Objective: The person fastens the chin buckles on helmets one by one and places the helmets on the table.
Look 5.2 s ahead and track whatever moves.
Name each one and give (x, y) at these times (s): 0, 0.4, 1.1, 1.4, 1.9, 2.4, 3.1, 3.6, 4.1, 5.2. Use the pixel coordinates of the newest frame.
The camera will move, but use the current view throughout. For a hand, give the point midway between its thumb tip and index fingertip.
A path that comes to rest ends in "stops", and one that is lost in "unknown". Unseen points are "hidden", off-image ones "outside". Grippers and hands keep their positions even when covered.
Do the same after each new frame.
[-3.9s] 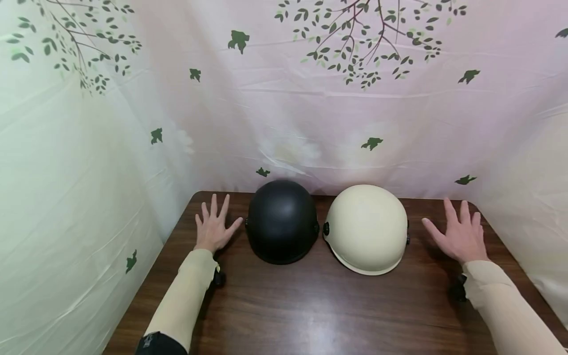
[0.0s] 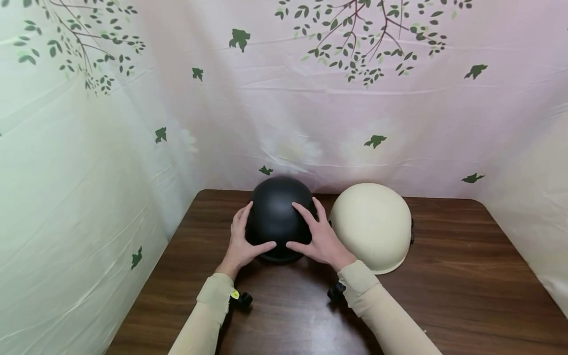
left hand: (266, 223) (267, 221) (267, 217) (270, 215) (274, 214) (271, 210) (273, 211) (267, 206) (273, 215) (261, 214)
right hand: (295, 225) (297, 223) (299, 220) (302, 220) (305, 221) (306, 224) (295, 213) (298, 215) (296, 212) (302, 206)

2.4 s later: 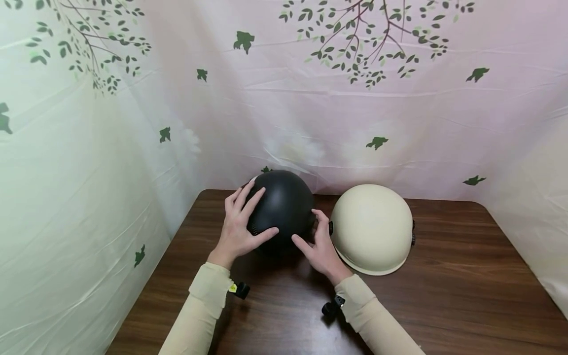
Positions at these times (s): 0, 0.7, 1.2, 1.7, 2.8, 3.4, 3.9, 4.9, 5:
left hand: (273, 210) (275, 211) (269, 206) (275, 214) (263, 214) (252, 213) (247, 212) (239, 212) (236, 211)
right hand: (307, 224) (296, 213) (300, 215) (298, 212) (304, 206) (314, 202) (321, 207) stops

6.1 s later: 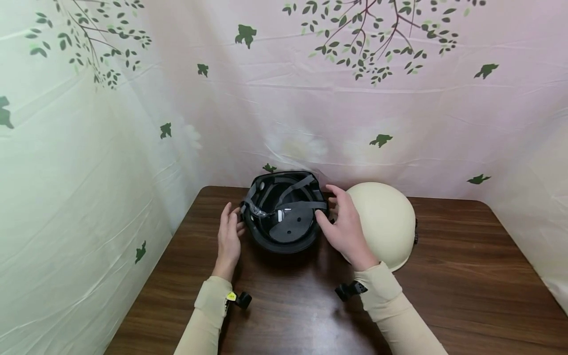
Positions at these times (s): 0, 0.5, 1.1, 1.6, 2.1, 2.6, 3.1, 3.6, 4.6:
left hand: (233, 208) (230, 205) (226, 202) (222, 200) (224, 198) (228, 196) (241, 192) (247, 189) (260, 184)
right hand: (327, 199) (300, 195) (273, 200) (268, 200) (273, 200) (274, 203) (278, 204) (283, 201) (292, 201)

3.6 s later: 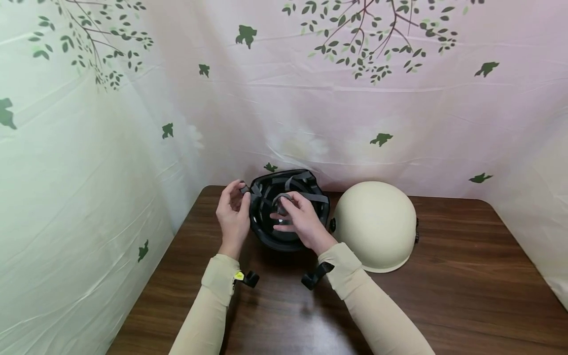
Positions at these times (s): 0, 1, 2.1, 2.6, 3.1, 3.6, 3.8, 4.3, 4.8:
left hand: (247, 188) (260, 183) (276, 191) (276, 188) (278, 190) (283, 199) stops
right hand: (283, 200) (292, 200) (296, 201) stops

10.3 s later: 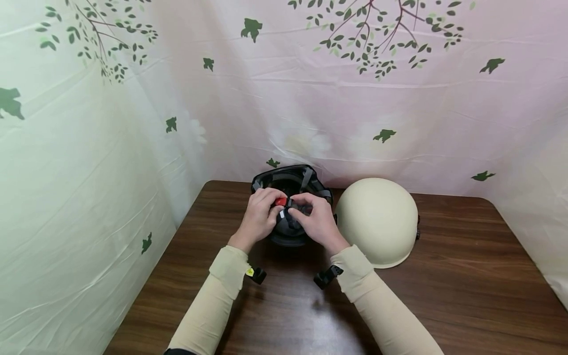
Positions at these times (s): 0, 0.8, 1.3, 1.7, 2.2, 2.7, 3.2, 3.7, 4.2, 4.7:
left hand: (289, 203) (285, 200) (274, 208) (267, 209) (264, 211) (257, 209) (260, 211) (266, 215) (272, 222) (271, 223)
right hand: (293, 205) (302, 202) (311, 196) (317, 193) (319, 195) (320, 192) (321, 189) (315, 192) (307, 198) (305, 198)

